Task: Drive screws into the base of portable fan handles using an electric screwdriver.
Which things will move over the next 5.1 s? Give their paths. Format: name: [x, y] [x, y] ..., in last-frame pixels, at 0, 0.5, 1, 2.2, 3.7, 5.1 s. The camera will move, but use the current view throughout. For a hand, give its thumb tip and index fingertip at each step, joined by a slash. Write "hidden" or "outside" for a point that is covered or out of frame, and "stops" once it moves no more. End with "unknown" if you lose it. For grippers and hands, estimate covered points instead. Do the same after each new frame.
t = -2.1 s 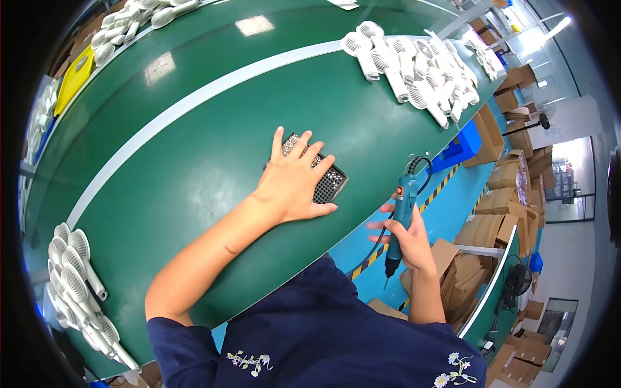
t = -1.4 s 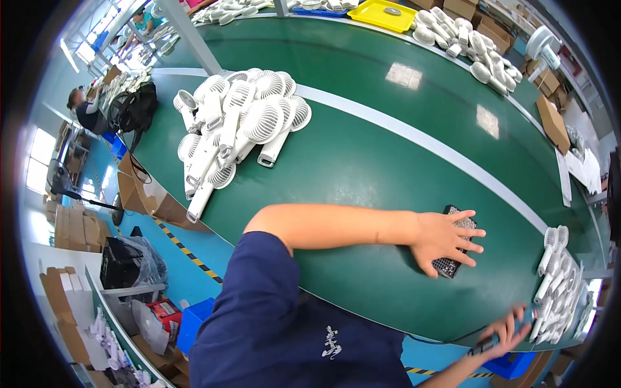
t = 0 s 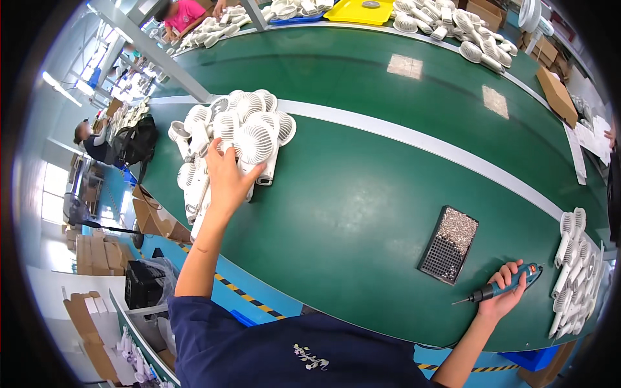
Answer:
teal electric screwdriver: [505, 283] [507, 286] [508, 285] [510, 289] [513, 278] [539, 312]
white handheld fan: [250, 150] [276, 157] [263, 153] [420, 224] [418, 220] [418, 220]
white handheld fan: [224, 134] [224, 134] [236, 141] [393, 191] [377, 221] [377, 221]
white handheld fan: [213, 207] [213, 207] [213, 207] [213, 207] [223, 215] [340, 227]
left hand: [263, 166]/[237, 152] [280, 172]/[254, 150] [273, 172]/[247, 159] [392, 242]/[385, 219] [225, 226]/[200, 187] [368, 290]/[358, 231]
right hand: [524, 274]/[522, 260] [527, 274]/[523, 262] [527, 275]/[524, 262] [527, 276]/[524, 265] [528, 270]/[527, 256] [556, 320]/[570, 292]

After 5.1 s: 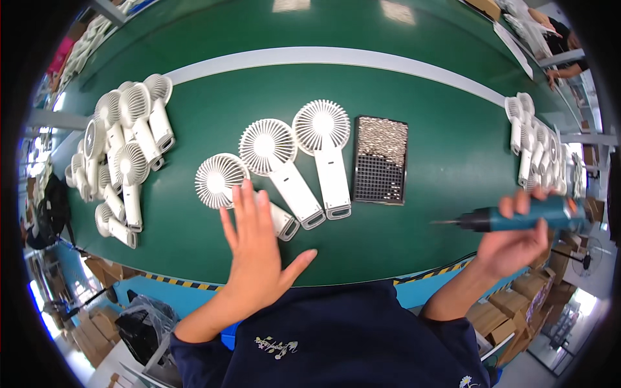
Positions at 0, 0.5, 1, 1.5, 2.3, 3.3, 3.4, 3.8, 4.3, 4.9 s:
teal electric screwdriver: [519, 215] [508, 210] [508, 185] [504, 174] [473, 241] [463, 193] [462, 194] [469, 191] [499, 188] [499, 193]
white handheld fan: [327, 150] [327, 150] [314, 151] [310, 147] stops
white handheld fan: [278, 168] [282, 166] [279, 188] [280, 188] [274, 180] stops
white handheld fan: [241, 193] [246, 200] [258, 229] stops
left hand: [305, 248]/[259, 190] [319, 238]/[341, 182] [332, 235]/[337, 179] [335, 231]/[334, 172] [354, 236]/[356, 225] unknown
right hand: [543, 225]/[550, 189] [531, 249]/[522, 171] [520, 239]/[508, 140] [526, 221]/[504, 138] [503, 268]/[480, 204] [493, 248]/[462, 132] [489, 251]/[456, 133] [487, 257]/[440, 136] [524, 243]/[509, 144] [537, 232]/[519, 146]

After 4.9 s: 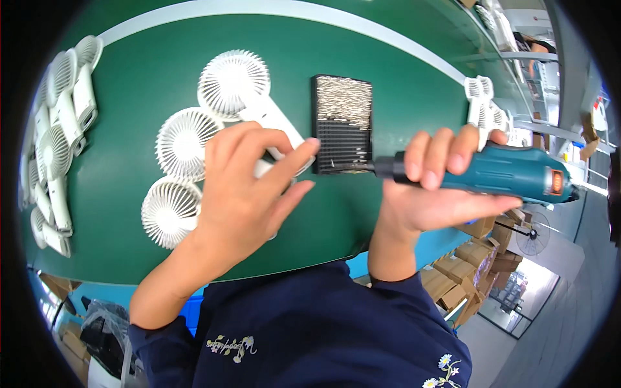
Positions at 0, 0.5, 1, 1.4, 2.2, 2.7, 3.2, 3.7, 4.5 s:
teal electric screwdriver: [480, 171] [469, 171] [469, 218] [466, 208] [437, 203] [482, 164] [471, 157] [444, 159] [457, 183]
white handheld fan: [206, 152] [206, 152] [206, 152] [206, 152] [206, 152] [206, 152] [206, 152] [206, 152] [217, 142]
left hand: [295, 187]/[313, 150] [290, 204]/[284, 193] [289, 206]/[287, 194] [287, 185]/[298, 139] [286, 181]/[298, 140] [287, 184]/[302, 139] [285, 185]/[299, 143] [271, 189]/[284, 143] [282, 185]/[276, 170]
right hand: [516, 214]/[508, 127] [489, 221]/[419, 122] [474, 266]/[399, 168] [484, 270]/[470, 145] [437, 275]/[398, 135] [502, 206]/[483, 124] [494, 199]/[465, 118] [455, 196]/[423, 115] [472, 237]/[415, 129]

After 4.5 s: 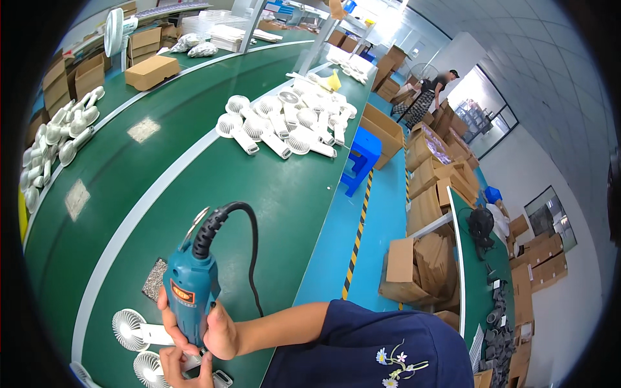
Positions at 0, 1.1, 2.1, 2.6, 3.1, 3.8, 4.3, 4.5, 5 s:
teal electric screwdriver: [191, 294] [202, 330] [195, 321] [188, 336] [224, 257] [227, 250] [226, 295] [212, 366] [203, 379]
left hand: [202, 354]/[190, 352] [202, 365]/[187, 356] stops
right hand: [222, 310]/[158, 301] [260, 341]/[162, 315] [249, 328]/[156, 306] [238, 359]/[157, 322] [268, 252]/[193, 235] [274, 250]/[192, 239] [285, 291]/[176, 273] [251, 372]/[174, 352] [214, 381]/[178, 366]

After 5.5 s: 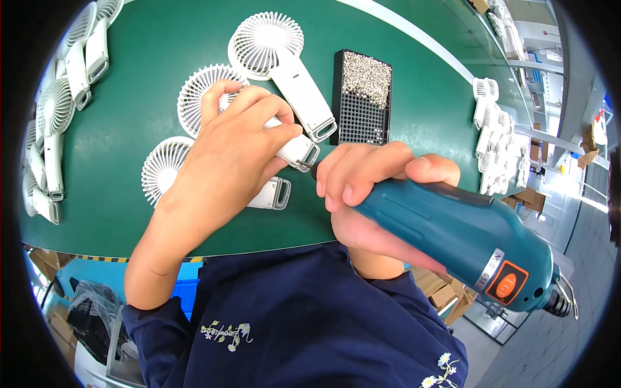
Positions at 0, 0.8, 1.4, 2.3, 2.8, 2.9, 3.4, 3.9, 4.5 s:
teal electric screwdriver: [439, 229] [478, 172] [478, 173] [421, 247] [400, 269] [394, 277] [457, 242] [478, 200] [477, 177]
white handheld fan: [186, 178] [186, 178] [186, 178] [186, 178] [186, 178] [186, 178] [186, 178] [202, 179] [211, 181]
left hand: [275, 159]/[294, 134] [270, 164]/[289, 133] [268, 164]/[289, 135] [276, 160]/[296, 137] [276, 159]/[298, 134] [276, 158]/[297, 135] [280, 160]/[298, 137] [250, 216]/[273, 184] [254, 201]/[277, 173]
right hand: [468, 276]/[473, 184] [496, 217]/[488, 136] [498, 216]/[487, 136] [462, 309]/[453, 203] [416, 295]/[410, 226] [379, 280]/[398, 234] [488, 289]/[499, 205] [503, 242]/[506, 168] [492, 225]/[491, 139]

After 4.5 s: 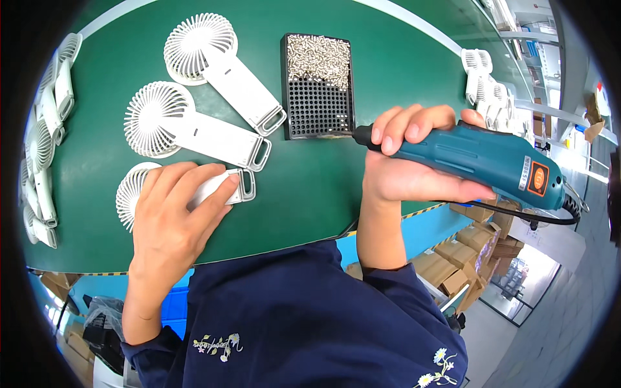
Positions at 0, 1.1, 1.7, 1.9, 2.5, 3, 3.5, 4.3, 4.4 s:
teal electric screwdriver: [466, 158] [470, 223] [405, 250] [391, 264] [398, 257] [409, 189] [412, 183] [383, 286] [387, 275]
white handheld fan: [177, 193] [194, 193] [199, 195] stops
left hand: [217, 209]/[232, 179] [240, 203]/[250, 175] [244, 201]/[254, 176] [243, 202]/[253, 176] [245, 201]/[255, 175] [243, 200]/[253, 175] [245, 200]/[255, 175] stops
right hand: [489, 216]/[478, 110] [515, 281]/[518, 164] [453, 308]/[420, 192] [441, 317]/[398, 208] [449, 317]/[414, 203] [479, 238]/[418, 108] [484, 223]/[425, 103] [436, 335]/[383, 240] [434, 329]/[383, 234]

